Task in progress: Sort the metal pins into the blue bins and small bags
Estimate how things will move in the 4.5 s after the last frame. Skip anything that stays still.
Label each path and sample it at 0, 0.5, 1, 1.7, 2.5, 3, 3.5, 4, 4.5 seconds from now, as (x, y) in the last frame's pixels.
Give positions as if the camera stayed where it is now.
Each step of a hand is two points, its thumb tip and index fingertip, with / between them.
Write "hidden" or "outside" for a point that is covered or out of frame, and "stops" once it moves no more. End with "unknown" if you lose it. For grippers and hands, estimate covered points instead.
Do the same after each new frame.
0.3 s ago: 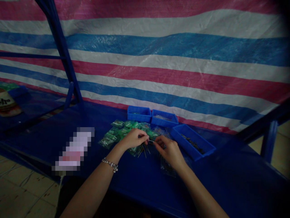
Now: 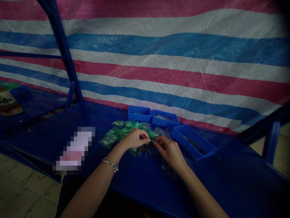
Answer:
thin metal pin: (152, 141) (152, 139) (152, 139) (153, 140) (152, 139) (153, 138) (154, 137) (201, 127) hidden
left hand: (150, 141)/(149, 142) (149, 138)/(148, 138) (149, 139)/(149, 138) (150, 139)/(149, 139) (149, 137)/(148, 137) (149, 138)/(148, 138) (149, 137)/(148, 135) (146, 134)/(147, 134) (143, 132)/(144, 132)
right hand: (155, 143)/(155, 143) (156, 143)/(154, 142) (157, 143)/(155, 143) (157, 144)/(156, 144) (157, 143)/(155, 141) (158, 142)/(156, 140) (160, 140)/(158, 139) (206, 126)/(205, 125) (197, 129)/(197, 127)

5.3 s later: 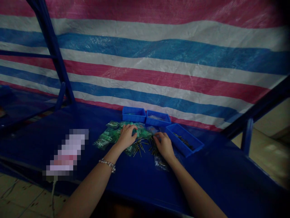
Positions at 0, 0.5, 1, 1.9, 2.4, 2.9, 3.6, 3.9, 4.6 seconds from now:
small clear plastic bag: (154, 134) (158, 134) (159, 133) (164, 130) (165, 129) (148, 135) (146, 139) (146, 138) (144, 140)
left hand: (136, 133)/(137, 131) (135, 134)/(137, 133) (137, 135)/(140, 135) (137, 135)/(139, 135) (137, 135)/(140, 135) (147, 140)/(149, 132) (143, 138)/(147, 132) (144, 137)/(145, 135) (143, 137)/(144, 137)
right hand: (156, 137)/(155, 135) (164, 131)/(162, 131) (165, 131)/(164, 130) (167, 130)/(169, 129) (170, 129)/(171, 129) (151, 139)/(151, 137) (147, 143)/(145, 141) (149, 140)/(147, 139) (148, 144)/(145, 136)

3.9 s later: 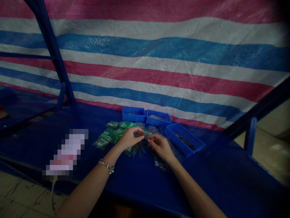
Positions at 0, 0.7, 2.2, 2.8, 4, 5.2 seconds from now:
left hand: (144, 137)/(145, 135) (142, 137)/(143, 137) (144, 137)/(143, 132) (145, 144)/(146, 144) (146, 140)/(146, 134) (145, 138)/(145, 134)
right hand: (148, 140)/(147, 139) (147, 144)/(144, 136) (154, 135)/(154, 137) (148, 141)/(148, 140) (146, 143)/(148, 145) (148, 139)/(148, 142)

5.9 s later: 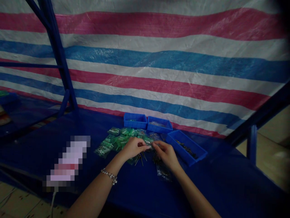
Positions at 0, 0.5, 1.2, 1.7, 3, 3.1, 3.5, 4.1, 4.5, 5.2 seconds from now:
left hand: (150, 148)/(147, 150) (149, 151)/(147, 153) (150, 151)/(146, 153) (150, 150)/(146, 152) (147, 149)/(147, 152) (147, 148)/(146, 152) (147, 148)/(147, 150) (145, 144)/(147, 145) (145, 143)/(146, 146) (143, 142)/(144, 144)

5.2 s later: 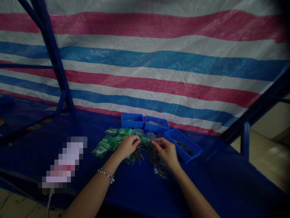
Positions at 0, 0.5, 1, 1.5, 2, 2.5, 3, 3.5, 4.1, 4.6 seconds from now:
small clear plastic bag: (151, 140) (153, 142) (153, 141) (153, 141) (151, 142) (151, 142) (149, 147) (156, 136) hidden hidden
left hand: (140, 141)/(141, 143) (140, 141)/(141, 145) (141, 142)/(140, 145) (141, 140)/(140, 140) (141, 141)/(140, 141) (139, 141)/(139, 142) (139, 142)/(140, 144) (139, 143)/(140, 145) (135, 141)/(138, 138) (135, 145)/(137, 138)
right hand: (153, 142)/(153, 143) (155, 140)/(155, 142) (156, 141)/(155, 139) (156, 142)/(153, 140) (156, 144)/(152, 141) (156, 144)/(152, 142) (151, 146)/(149, 146) (159, 131)/(157, 131) (153, 140)/(150, 138) (150, 143)/(147, 143)

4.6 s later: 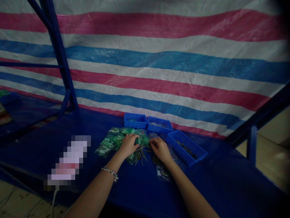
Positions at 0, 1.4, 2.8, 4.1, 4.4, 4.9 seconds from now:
small green bag: (145, 140) (152, 136) (147, 132) (132, 120) stops
left hand: (138, 145)/(140, 138) (149, 136)/(149, 137) (147, 132)/(145, 134) (136, 127)/(137, 127) (143, 135)/(145, 135) (145, 144)/(149, 139)
right hand: (153, 144)/(150, 143) (153, 140)/(156, 145) (157, 141)/(157, 131) (156, 142)/(153, 137) (156, 146)/(150, 139) (154, 142)/(151, 141)

